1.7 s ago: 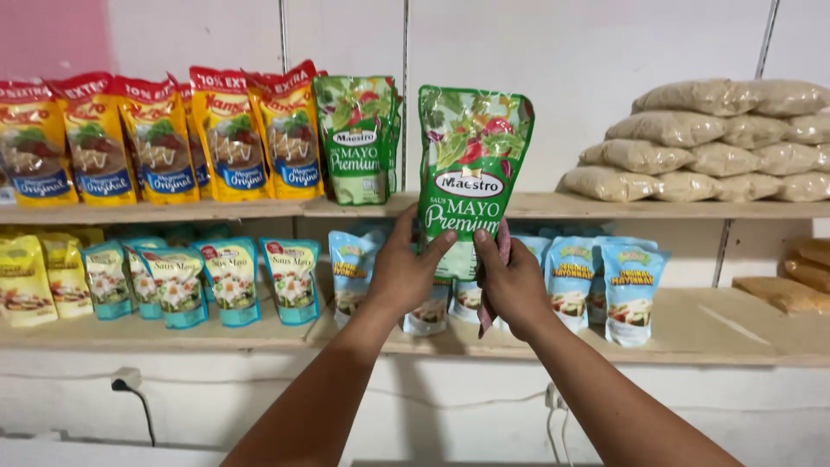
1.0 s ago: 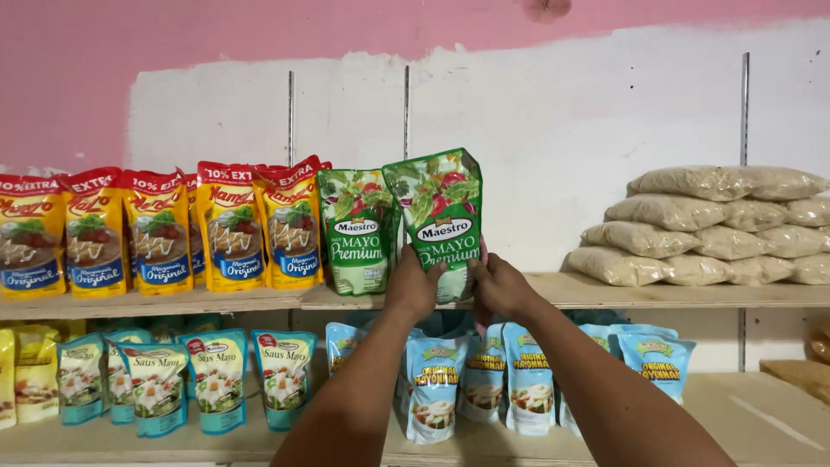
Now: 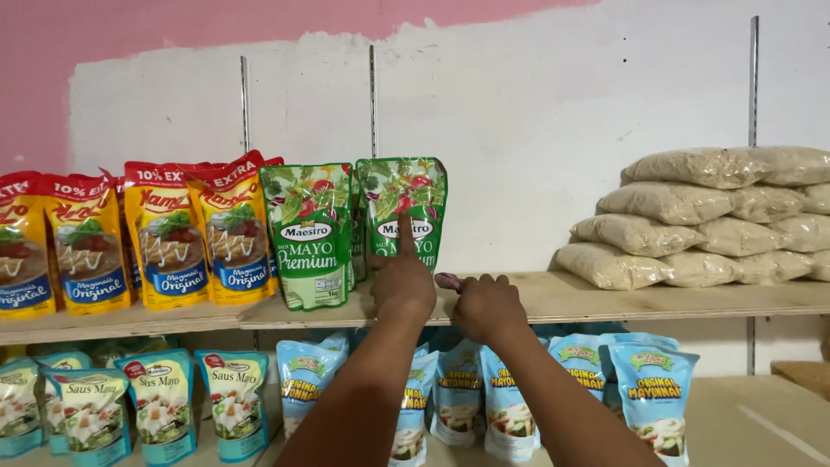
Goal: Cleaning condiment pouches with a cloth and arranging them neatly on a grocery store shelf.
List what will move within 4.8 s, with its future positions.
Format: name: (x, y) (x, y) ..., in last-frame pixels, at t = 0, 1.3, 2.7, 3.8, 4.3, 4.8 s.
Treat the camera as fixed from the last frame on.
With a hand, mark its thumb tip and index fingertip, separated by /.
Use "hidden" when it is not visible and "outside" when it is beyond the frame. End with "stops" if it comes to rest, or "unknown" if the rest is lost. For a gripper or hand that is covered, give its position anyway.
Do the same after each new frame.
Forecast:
green Maestro mayo pouch: (403, 221) (403, 223) (379, 265) stops
pink cloth: (447, 282) (437, 299) (412, 445) outside outside outside
left hand: (422, 265)/(398, 213) (409, 271)/(382, 210) outside/(398, 452) outside outside outside
right hand: (455, 303)/(470, 295) (452, 308)/(448, 301) outside/(420, 438) outside outside outside

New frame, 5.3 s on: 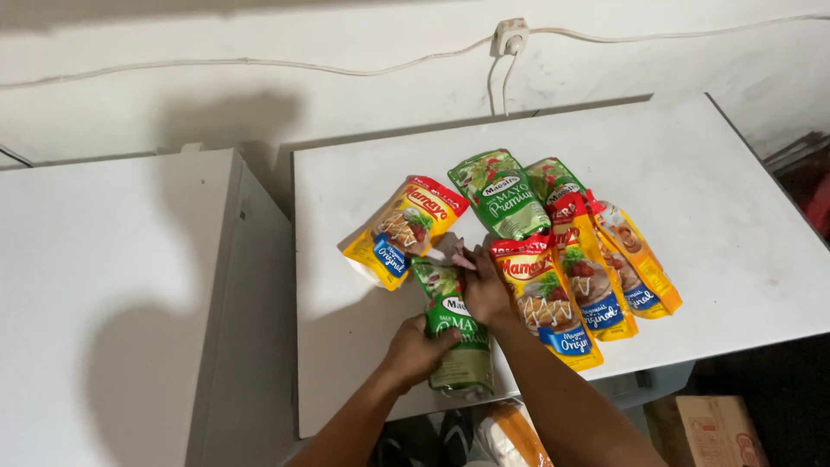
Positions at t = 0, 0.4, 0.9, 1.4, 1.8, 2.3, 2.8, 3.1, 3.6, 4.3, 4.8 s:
green Maestro mayo pouch: (455, 324) (434, 270) (429, 262) (415, 243) (401, 174) outside hidden hidden hidden hidden hidden
pink cloth: (462, 258) (490, 198) (487, 219) (462, 279) (460, 185) outside hidden outside outside outside outside
left hand: (461, 331)/(450, 334) (456, 276)/(436, 260) (400, 220)/(416, 246) (377, 181)/(387, 197) (347, 96)/(358, 125) unknown
right hand: (463, 260)/(459, 248) (467, 208)/(491, 198) (481, 222)/(479, 228) (458, 227)/(434, 243) (425, 207)/(430, 203) outside unknown

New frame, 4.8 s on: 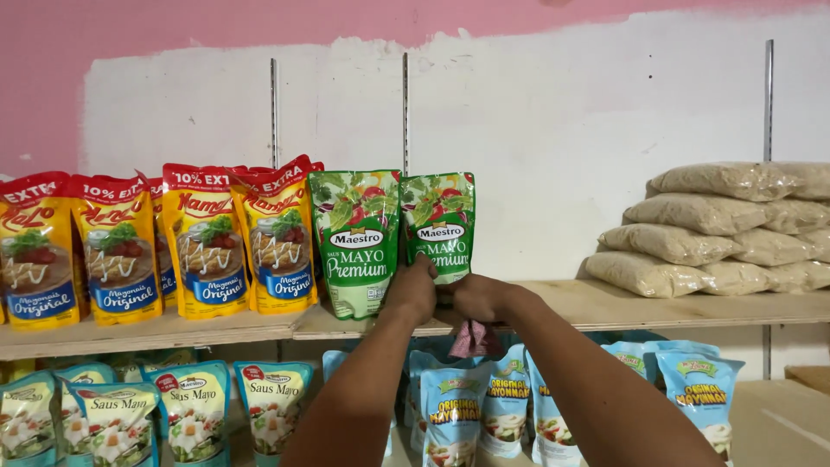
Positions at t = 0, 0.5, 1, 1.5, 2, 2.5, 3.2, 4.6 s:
pink cloth: (475, 341) (457, 330) (457, 358) outside hidden hidden outside outside
left hand: (428, 282)/(432, 275) (417, 275)/(412, 265) (429, 282)/(424, 288) outside outside outside outside outside
right hand: (460, 302)/(459, 309) (444, 302)/(440, 306) (471, 324)/(448, 306) outside outside outside outside outside

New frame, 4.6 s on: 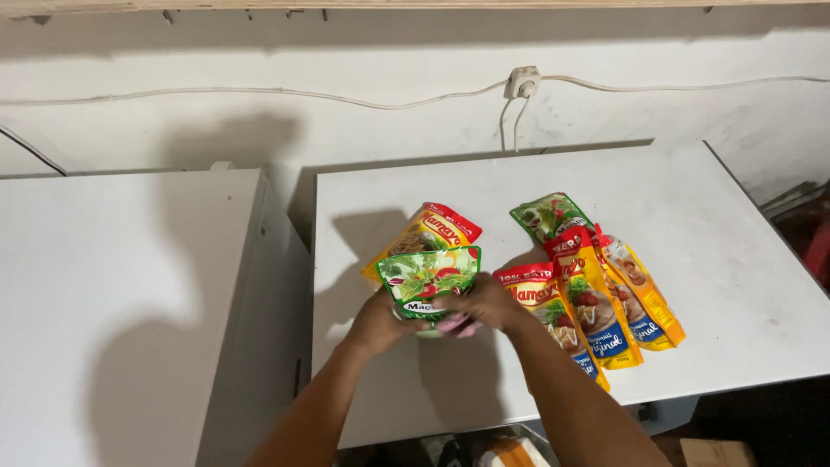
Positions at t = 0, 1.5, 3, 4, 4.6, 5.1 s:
green Maestro mayo pouch: (429, 288) outside hidden hidden hidden hidden
pink cloth: (458, 323) outside outside outside hidden hidden
yellow Mamayo mayonnaise pouch: (423, 239) hidden hidden hidden (413, 254) (415, 261)
left hand: (430, 326)/(416, 299) outside unknown
right hand: (435, 311)/(443, 296) outside outside outside (399, 196)/(395, 179) (422, 305)/(426, 273)

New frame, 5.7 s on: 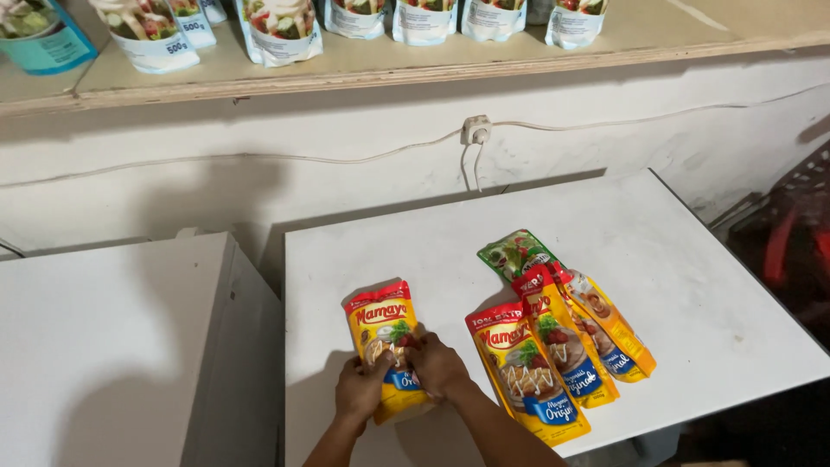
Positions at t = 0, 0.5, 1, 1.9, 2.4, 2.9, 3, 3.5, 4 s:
pink cloth: hidden (431, 381) (421, 342) (420, 302) (414, 313) (460, 318) hidden hidden hidden
yellow Mamayo mayonnaise pouch: (388, 350) (396, 375) (388, 366) (375, 310) (380, 327) (404, 308) stops
left hand: (388, 360)/(374, 366) (391, 389)/(392, 370) (359, 315)/(369, 313) (349, 275)/(364, 293) (354, 302)/(363, 299) (446, 366)/(440, 374) (463, 351)/(458, 344) (477, 338)/(469, 338) (456, 335)/(444, 328)
right hand: (409, 353)/(420, 351) (408, 335)/(414, 355) (411, 298)/(405, 312) (423, 250)/(416, 275) (424, 260)/(414, 285) (461, 289)/(462, 292) (471, 288)/(472, 284) (504, 260)/(512, 254) (498, 259)/(506, 254)

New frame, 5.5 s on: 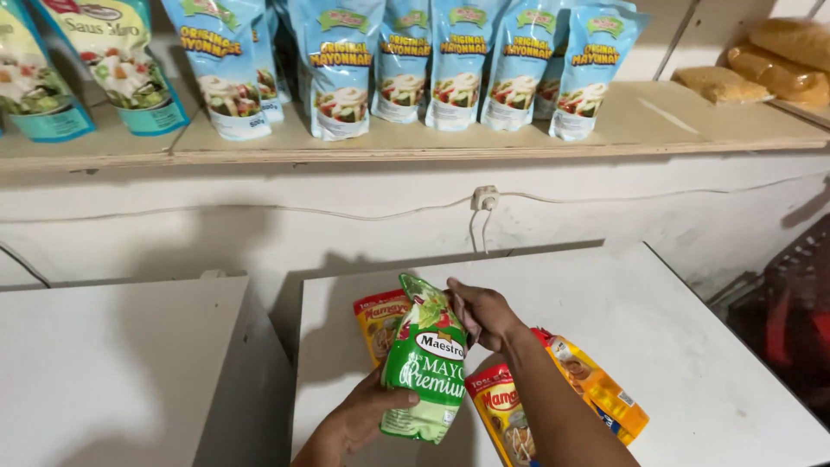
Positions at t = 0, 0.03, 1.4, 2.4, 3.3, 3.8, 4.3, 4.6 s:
green Maestro mayo pouch: (428, 361) (427, 360) (479, 229) outside outside outside outside outside
left hand: (412, 398)/(414, 364) (410, 394)/(412, 362) (470, 136)/(469, 133) outside outside outside outside outside
right hand: (461, 280)/(447, 296) (455, 287)/(446, 293) (512, 193)/(568, 154) outside outside outside outside outside

